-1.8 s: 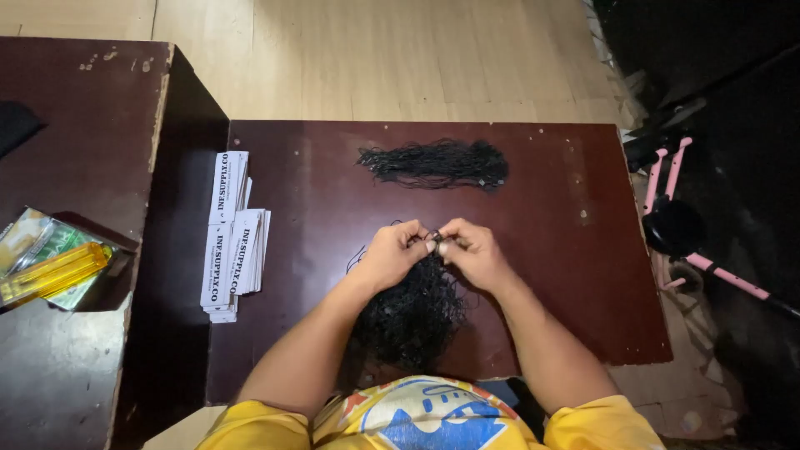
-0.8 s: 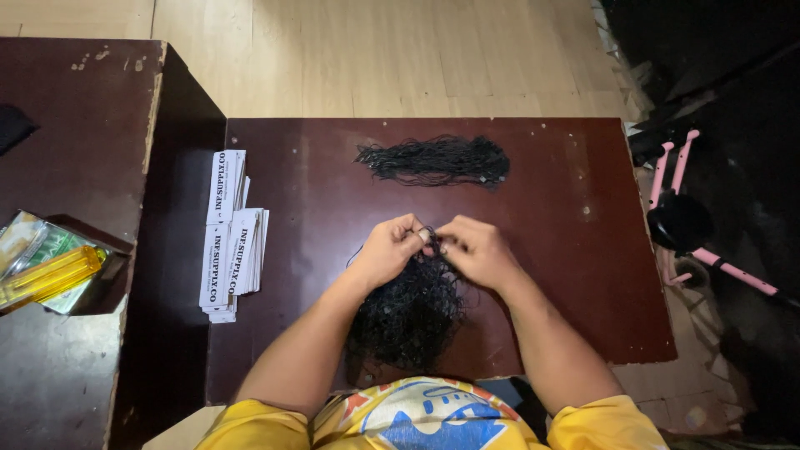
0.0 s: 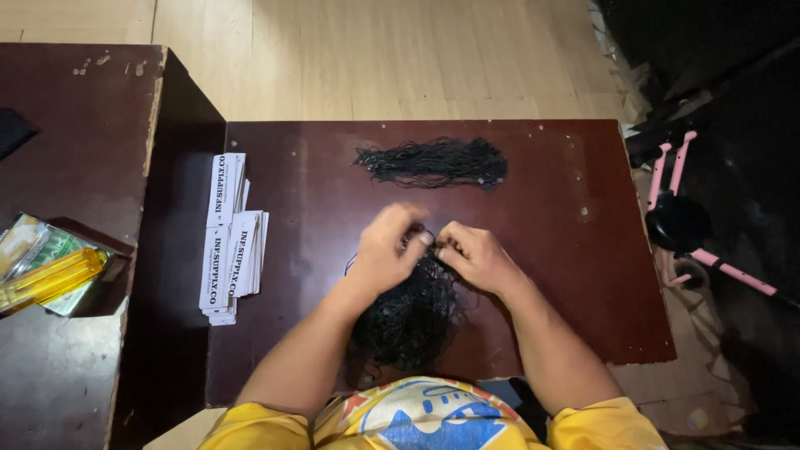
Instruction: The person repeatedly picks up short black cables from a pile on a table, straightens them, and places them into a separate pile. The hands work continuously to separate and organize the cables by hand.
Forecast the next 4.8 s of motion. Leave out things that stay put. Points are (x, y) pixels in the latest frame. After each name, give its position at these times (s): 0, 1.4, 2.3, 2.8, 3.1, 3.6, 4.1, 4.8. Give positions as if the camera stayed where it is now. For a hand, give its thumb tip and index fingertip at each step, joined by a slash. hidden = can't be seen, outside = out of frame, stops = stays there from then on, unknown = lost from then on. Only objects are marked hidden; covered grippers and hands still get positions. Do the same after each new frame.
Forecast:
short black cable: (434, 246) (439, 246) (438, 247) (437, 249) (437, 249) (444, 245) (461, 212) (448, 207)
left hand: (425, 234)/(426, 218) (436, 260)/(440, 239) (436, 249)/(429, 246) (432, 250)/(426, 256) (431, 246)/(426, 252) (448, 262)/(450, 224) (414, 226)/(414, 227) (385, 215)/(383, 214)
right hand: (440, 252)/(443, 244) (447, 246)/(441, 243) (444, 236)/(444, 242) (437, 246)/(439, 243) (435, 248)/(440, 248) (441, 241)/(447, 242) (523, 193)/(522, 183) (514, 195)/(513, 196)

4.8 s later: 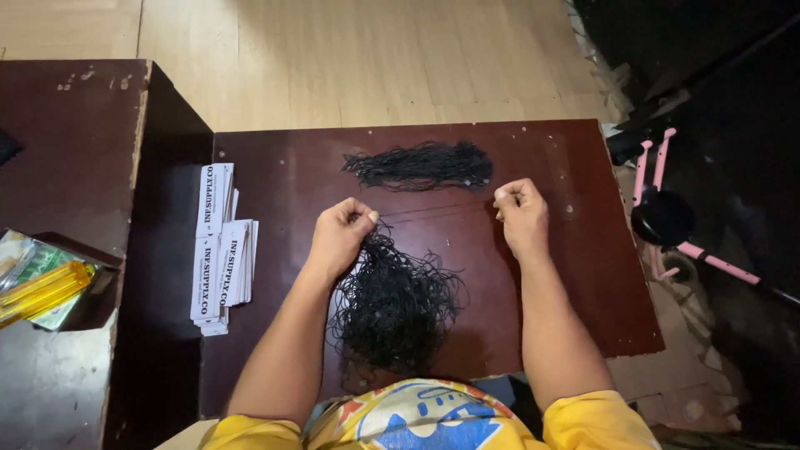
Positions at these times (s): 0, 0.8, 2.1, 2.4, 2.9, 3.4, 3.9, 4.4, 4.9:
short black cable: (438, 209) (462, 231) (445, 243) (446, 220) (433, 212) (422, 206) (419, 202) (425, 198) (423, 190)
left hand: (376, 219)/(373, 218) (403, 263)/(414, 260) (442, 268)/(447, 258) (400, 224)/(400, 201) (393, 221)/(398, 221) (368, 212)/(365, 206) (357, 216)/(363, 208) (376, 218)/(379, 206) (411, 239)/(404, 205)
right hand: (501, 195)/(500, 196) (511, 190)/(514, 184) (449, 227)/(448, 231) (479, 204)/(477, 204) (482, 200)/(480, 198) (479, 201)/(477, 196) (482, 208)/(473, 204) (480, 209)/(476, 200) (443, 223)/(445, 202)

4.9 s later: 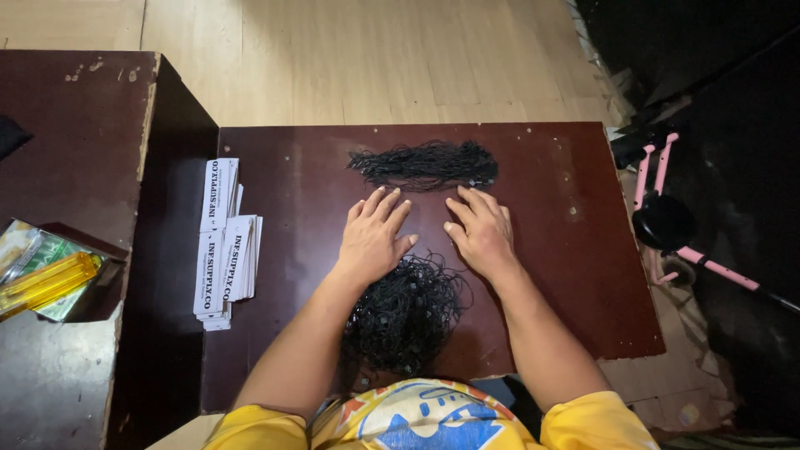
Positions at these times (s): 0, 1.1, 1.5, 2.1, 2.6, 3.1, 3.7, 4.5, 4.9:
short black cable: hidden hidden hidden (428, 247) (418, 245) (416, 248) (447, 230) (430, 205) (419, 201)
left hand: (415, 238)/(408, 204) (369, 203)/(380, 188) (373, 208)/(385, 194) (426, 254)/(427, 240) (404, 230)/(408, 229) (407, 230)/(411, 220) (425, 252)/(424, 257) (374, 211)/(368, 214) (359, 213)/(363, 208)
right hand: (447, 223)/(449, 202) (428, 244)/(419, 240) (405, 261)/(416, 263) (434, 242)/(436, 232) (430, 242)/(427, 237) (425, 244)/(426, 250) (481, 203)/(476, 207) (494, 203)/(487, 196) (479, 210)/(468, 203)

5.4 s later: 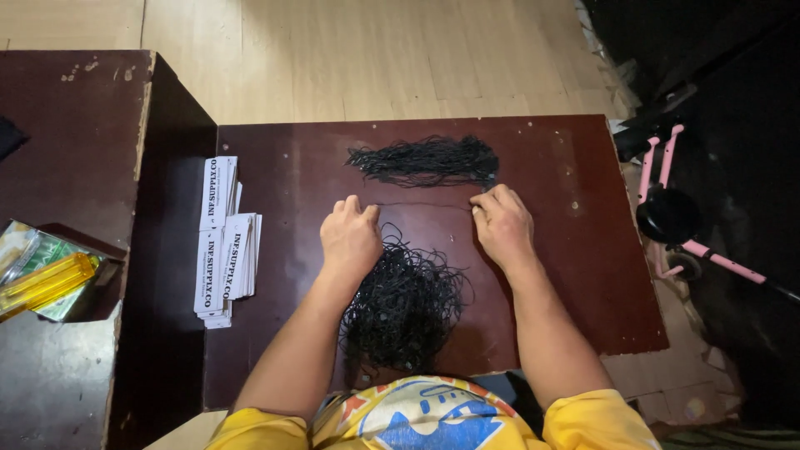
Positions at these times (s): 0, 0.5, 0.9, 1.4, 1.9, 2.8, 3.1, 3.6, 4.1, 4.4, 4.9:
short black cable: (425, 205) (430, 203) (428, 205) (435, 196) (437, 195) (436, 194) (437, 188) hidden hidden hidden hidden
left hand: (371, 224)/(373, 219) (375, 221)/(377, 205) (373, 220)/(375, 205) (380, 216)/(383, 198) (406, 226)/(412, 213) (403, 227)/(402, 197) (413, 232)/(414, 203) (402, 226)/(407, 221) (403, 223)/(407, 218) (403, 225)/(407, 219) (428, 250)/(424, 241)
right hand: (477, 209)/(473, 203) (488, 206)/(483, 198) (487, 210)/(479, 204) (495, 207)/(491, 196) (487, 212)/(478, 207) (490, 207)/(483, 196) (466, 218)/(462, 197) (411, 266)/(415, 262) (412, 278)/(412, 267) (420, 261)/(424, 261) (427, 242)/(432, 249)

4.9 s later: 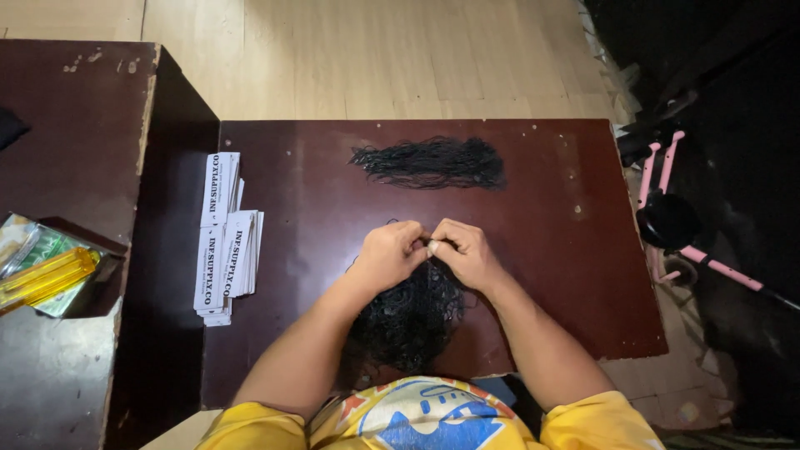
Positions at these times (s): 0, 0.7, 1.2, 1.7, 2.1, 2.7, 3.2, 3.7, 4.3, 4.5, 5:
short black cable: (426, 244) (428, 242) (441, 222) (436, 199) (424, 219) (407, 202) (429, 206) (431, 207) (432, 189) (432, 186) hidden
left hand: (430, 251)/(425, 242) (425, 246)/(424, 242) (417, 242)/(423, 236) (377, 198)/(381, 200) (390, 218)/(390, 215) (345, 187)/(351, 188) (381, 208)/(370, 211) (367, 207)/(368, 203) (398, 222)/(379, 191) (400, 219)/(376, 185) (383, 211)/(363, 173)
right hand: (429, 244)/(434, 250) (431, 234)/(440, 249) (471, 211)/(468, 217) (496, 199)/(499, 186) (456, 239)/(451, 215) (470, 219)/(460, 220) (481, 207)/(478, 203) (502, 208)/(490, 203) (488, 215)/(486, 196) (485, 214)/(487, 192) (472, 214)/(473, 190)

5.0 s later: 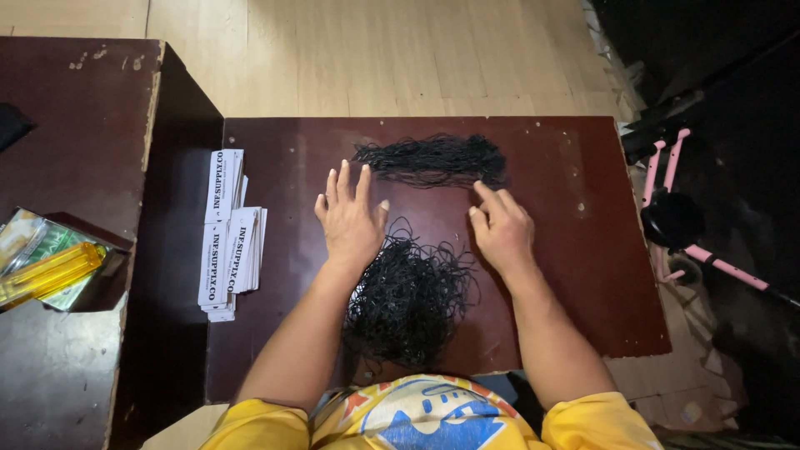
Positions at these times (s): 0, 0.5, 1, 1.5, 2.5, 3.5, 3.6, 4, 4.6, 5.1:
short black cable: hidden hidden (424, 243) (428, 246) (422, 242) (428, 243) (431, 244) (429, 246) (439, 238) (441, 222)
left hand: (385, 208)/(365, 170) (407, 240)/(405, 238) (433, 246)/(432, 225) (428, 249)/(429, 241) (394, 223)/(399, 218) (422, 245)/(431, 238) (424, 245)/(433, 238) (420, 246)/(429, 237) (436, 246)/(435, 213) (413, 233)/(421, 238)
right hand: (474, 211)/(475, 186) (421, 263)/(428, 259) (432, 246)/(431, 241) (437, 240)/(433, 238) (444, 240)/(453, 238) (434, 248)/(435, 234) (437, 242)/(435, 236) (436, 244)/(439, 235) (446, 232)/(442, 226) (468, 216)/(470, 211)

